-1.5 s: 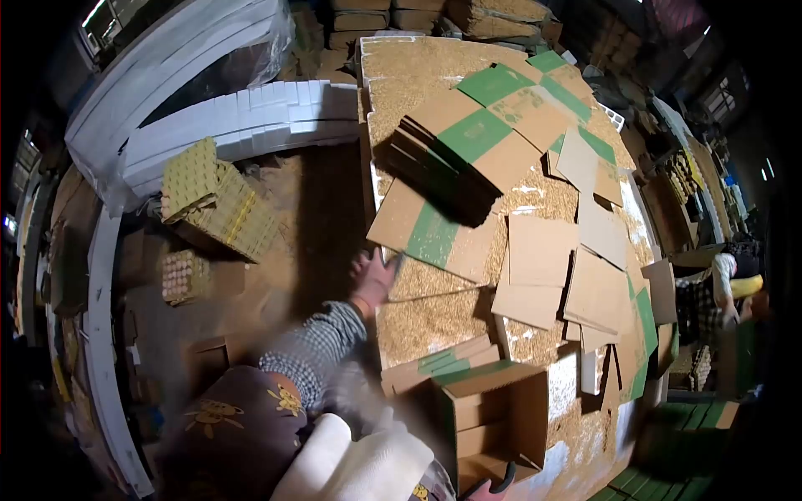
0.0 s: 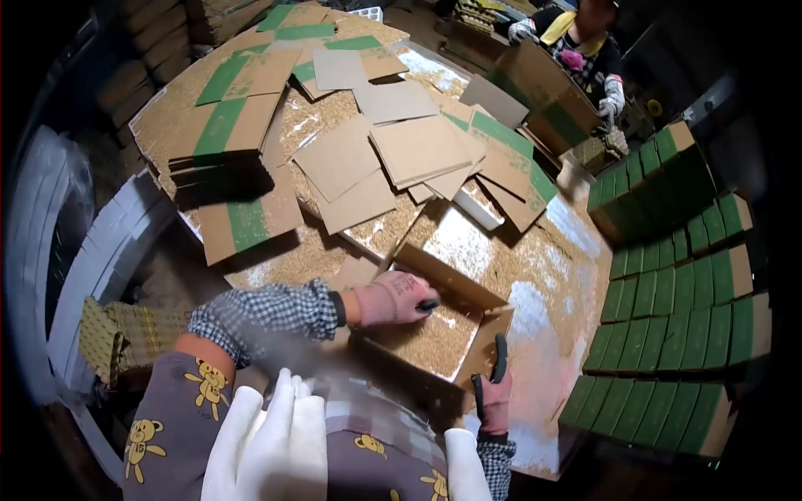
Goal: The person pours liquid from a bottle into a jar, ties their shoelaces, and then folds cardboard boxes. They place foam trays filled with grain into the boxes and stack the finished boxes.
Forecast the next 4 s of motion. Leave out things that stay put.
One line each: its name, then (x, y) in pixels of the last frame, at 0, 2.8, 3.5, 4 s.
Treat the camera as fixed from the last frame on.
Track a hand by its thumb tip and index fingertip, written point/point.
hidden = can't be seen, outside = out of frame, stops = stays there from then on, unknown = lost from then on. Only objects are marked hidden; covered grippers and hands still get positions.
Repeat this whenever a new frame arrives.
green and brown cardboard box: (432, 328) (708, 434) hidden hidden
green and brown cardboard box: (355, 276) (355, 276) (429, 336) (417, 338)
right hand: (479, 375)/(497, 340) (691, 465)/(695, 466) (535, 398)/(548, 375) (481, 320)/(530, 306)

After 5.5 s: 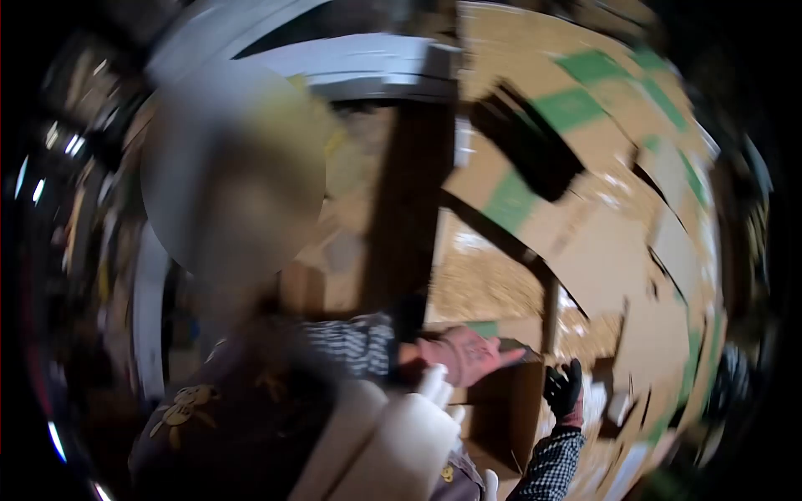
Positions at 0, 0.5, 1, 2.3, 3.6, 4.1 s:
green and brown cardboard box: (501, 413) (475, 381) (476, 407) (515, 420) (511, 439) (504, 425)
white foam tray of grain: (586, 341) (576, 373) (583, 361) (508, 440) hidden hidden
left hand: (477, 369)/(516, 349) (476, 358)/(510, 338) (479, 363)/(509, 337) (565, 345)/(583, 333) (510, 431)/(522, 419) (514, 412)/(533, 377)
right hand: (575, 369)/(564, 367) (519, 345)/(504, 344) (525, 373)/(514, 364) (513, 466)/(528, 461) (509, 500)/(531, 483) (490, 449)/(506, 457)

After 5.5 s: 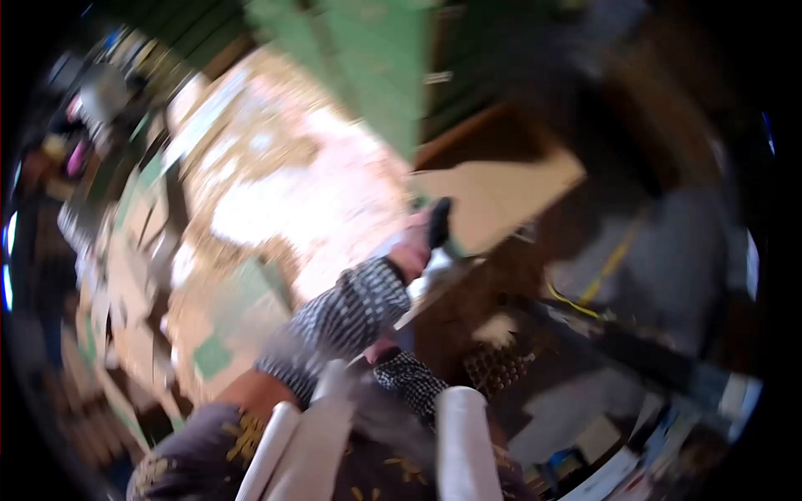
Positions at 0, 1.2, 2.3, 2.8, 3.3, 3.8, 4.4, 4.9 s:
green and brown cardboard box: (232, 323) (199, 360) (192, 325) (220, 332) (263, 329) (262, 308) (252, 299) (275, 364)
white foam tray of grain: (160, 374) (160, 374) (160, 374) (160, 374) (171, 368) (191, 348) (180, 375) (193, 331)
left hand: (439, 209)/(441, 202) (156, 388)/(147, 375) (152, 366)/(157, 351) (207, 388)/(204, 378) (179, 350)/(168, 349) (164, 359)/(157, 361) (153, 395)/(150, 385) (143, 357)/(144, 343)
right hand: (348, 328)/(354, 299) (165, 335)/(156, 295) (216, 370)/(197, 337) (221, 346)/(225, 325) (244, 329)/(244, 303) (250, 312)/(237, 285) (245, 300)/(222, 270) (246, 329)/(227, 292)

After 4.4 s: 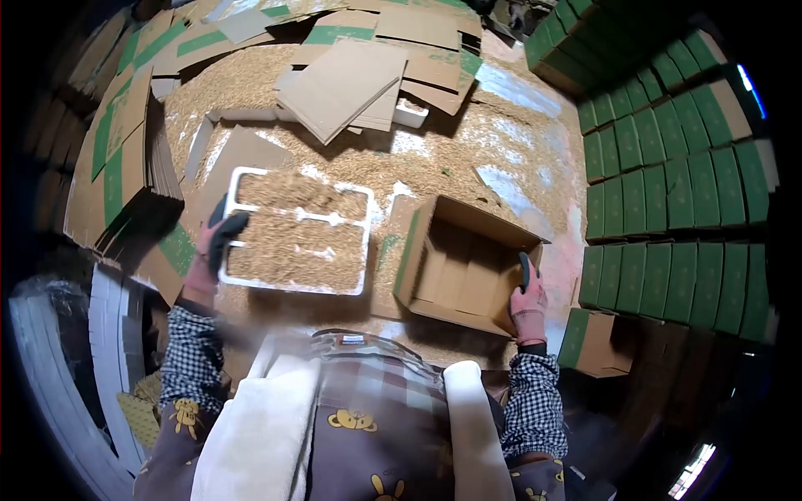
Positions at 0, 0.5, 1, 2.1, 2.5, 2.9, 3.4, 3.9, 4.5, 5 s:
green and brown cardboard box: (599, 343) (599, 343) (599, 343) (599, 343) (599, 343) (599, 343) (591, 340) (551, 333) stops
green and brown cardboard box: (470, 269) (430, 330) (433, 253) (436, 241) (403, 249) (522, 305) (531, 276) (598, 342) stops
green and brown cardboard box: (391, 250) (391, 250) (391, 250) (391, 250) (391, 250) (391, 250) (391, 250) (391, 250) (472, 273) (377, 286)
white foam tray of grain: (298, 233) (417, 239) (427, 254) hidden hidden hidden hidden hidden hidden hidden
plain cardboard sheet: (244, 157) (244, 157) (241, 180) (414, 235) (609, 354) stops
left hand: (242, 220)/(243, 201) (374, 210)/(382, 194) (280, 212)/(274, 177) (455, 278)/(470, 254) (331, 225)/(333, 198) (469, 280)/(471, 264) (512, 284)/(516, 266) (584, 363)/(590, 349) (382, 318)/(407, 277) (307, 254)/(320, 232)
right hand: (518, 291)/(524, 255) (478, 299)/(497, 263) (486, 267)/(497, 242) (487, 252)/(508, 227) (463, 273)/(483, 242) (578, 341)/(579, 314) (620, 362)/(623, 357) (607, 372)/(597, 364) (507, 320)/(518, 312) (477, 279)/(536, 269)

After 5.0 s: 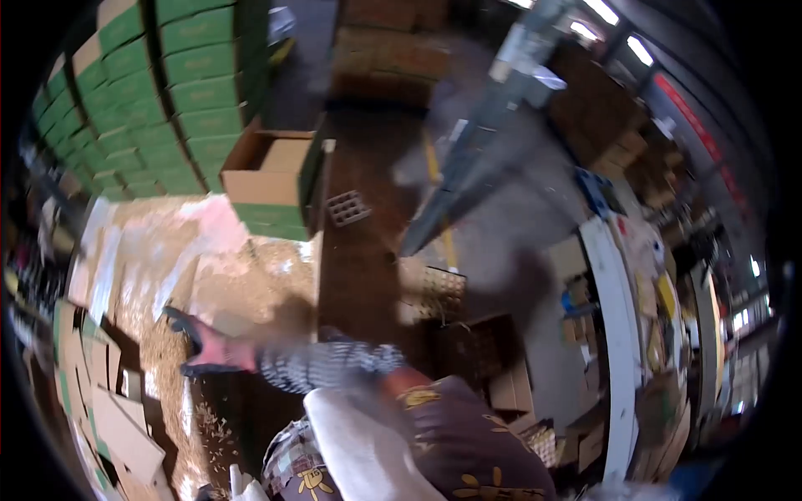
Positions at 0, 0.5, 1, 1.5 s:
green and brown cardboard box: (244, 420) (222, 414) (209, 417) (194, 400)
left hand: (245, 470)/(226, 460) (203, 454)/(185, 441) (219, 443)/(203, 427) (194, 460)/(176, 446)
right hand: (186, 363)/(172, 305) (190, 365)/(167, 323) (176, 401)/(156, 389) (259, 431)/(220, 374)

